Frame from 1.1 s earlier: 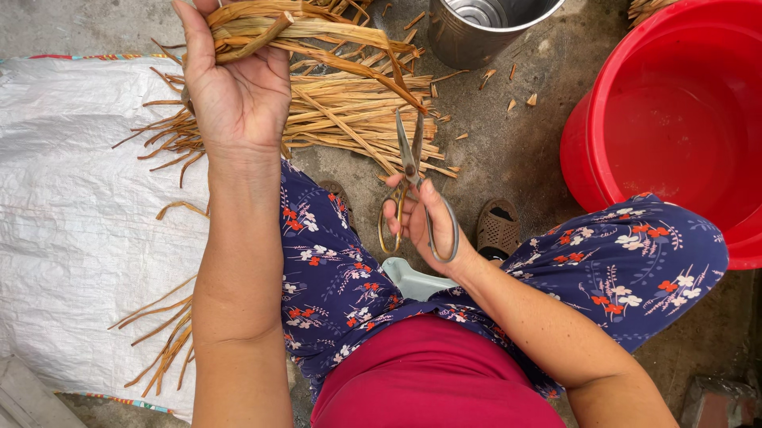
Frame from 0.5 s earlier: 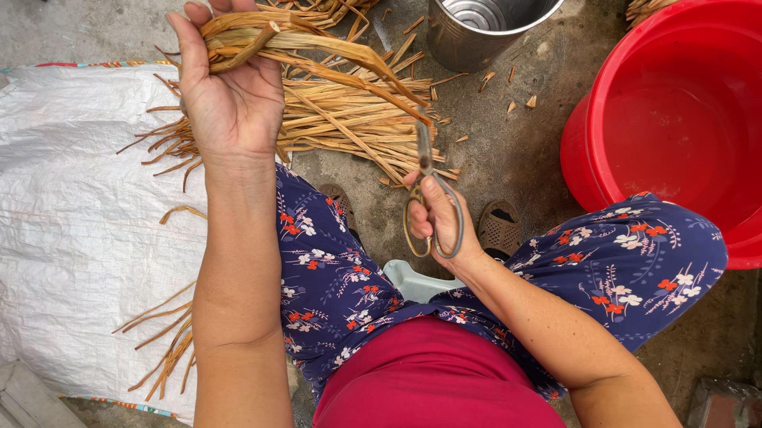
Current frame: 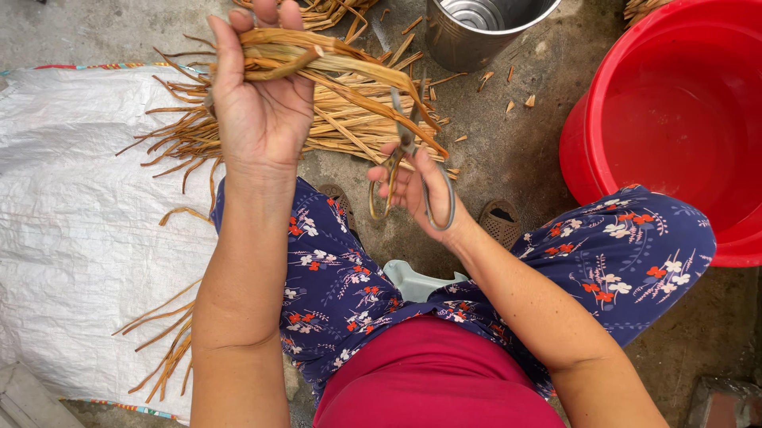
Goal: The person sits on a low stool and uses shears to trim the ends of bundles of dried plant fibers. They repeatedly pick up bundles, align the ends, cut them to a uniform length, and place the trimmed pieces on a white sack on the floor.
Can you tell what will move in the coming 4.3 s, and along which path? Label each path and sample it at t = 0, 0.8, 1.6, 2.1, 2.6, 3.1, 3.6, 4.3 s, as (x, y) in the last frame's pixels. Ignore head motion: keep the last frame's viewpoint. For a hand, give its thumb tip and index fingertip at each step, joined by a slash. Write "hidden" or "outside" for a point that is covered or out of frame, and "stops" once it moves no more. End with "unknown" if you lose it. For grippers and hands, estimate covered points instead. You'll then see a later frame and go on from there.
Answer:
metal shears: (406, 150) (500, 116) (427, 180) (501, 110) (477, 123) (439, 163) (403, 201) (519, 123)
bundle of long dried plant fibers: (312, 57) (298, 121) hidden (292, 57) (357, 126) hidden hidden (378, 64)
left hand: (210, 28)/(238, 24) (374, 69)/(407, 87) (357, 13)/(381, 31) (404, 56)/(442, 67) (427, 103)/(465, 111) (390, 60)/(435, 69) outside (437, 146)/(447, 100)
right hand: (424, 151)/(385, 152) (447, 150)/(492, 98) (420, 196)/(426, 169) (463, 144)/(471, 123) (445, 155)/(453, 131) (418, 197)/(423, 166) (408, 225)/(400, 198) (500, 154)/(522, 97)

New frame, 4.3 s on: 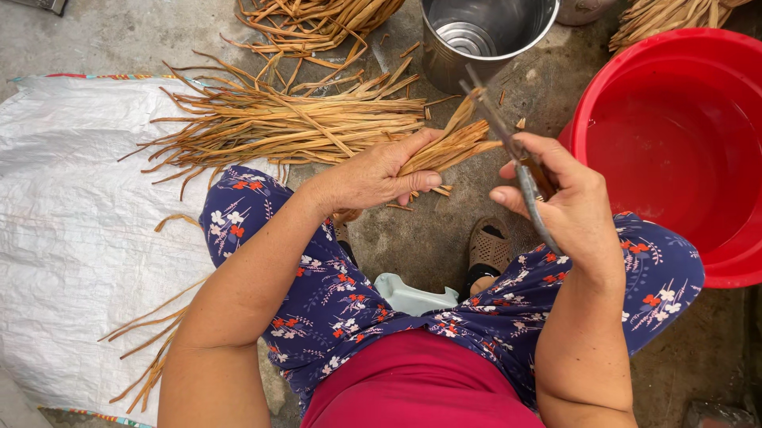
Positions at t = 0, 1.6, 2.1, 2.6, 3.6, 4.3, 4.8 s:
metal shears: (519, 162) (592, 191) (574, 213) (505, 164) hidden (515, 90) (473, 100)
bundle of long dried plant fibers: (411, 164) (49, 281) (164, 264) (157, 316) stops
small bunch of thick dried plant stalks: hidden hidden hidden hidden (310, 145) (462, 86) (443, 97)
left hand: (440, 181)/(450, 136) (178, 244)/(165, 245) (292, 248)/(267, 238) (304, 200)/(298, 181) (315, 156)/(318, 145) (426, 150)/(419, 143) (448, 89)/(452, 61)
right hand: (500, 190)/(522, 138) (582, 170)/(580, 171) (570, 168)/(568, 167) (476, 190)/(486, 162) (399, 318)/(365, 270) (484, 78)/(487, 59) (421, 139)/(449, 100)

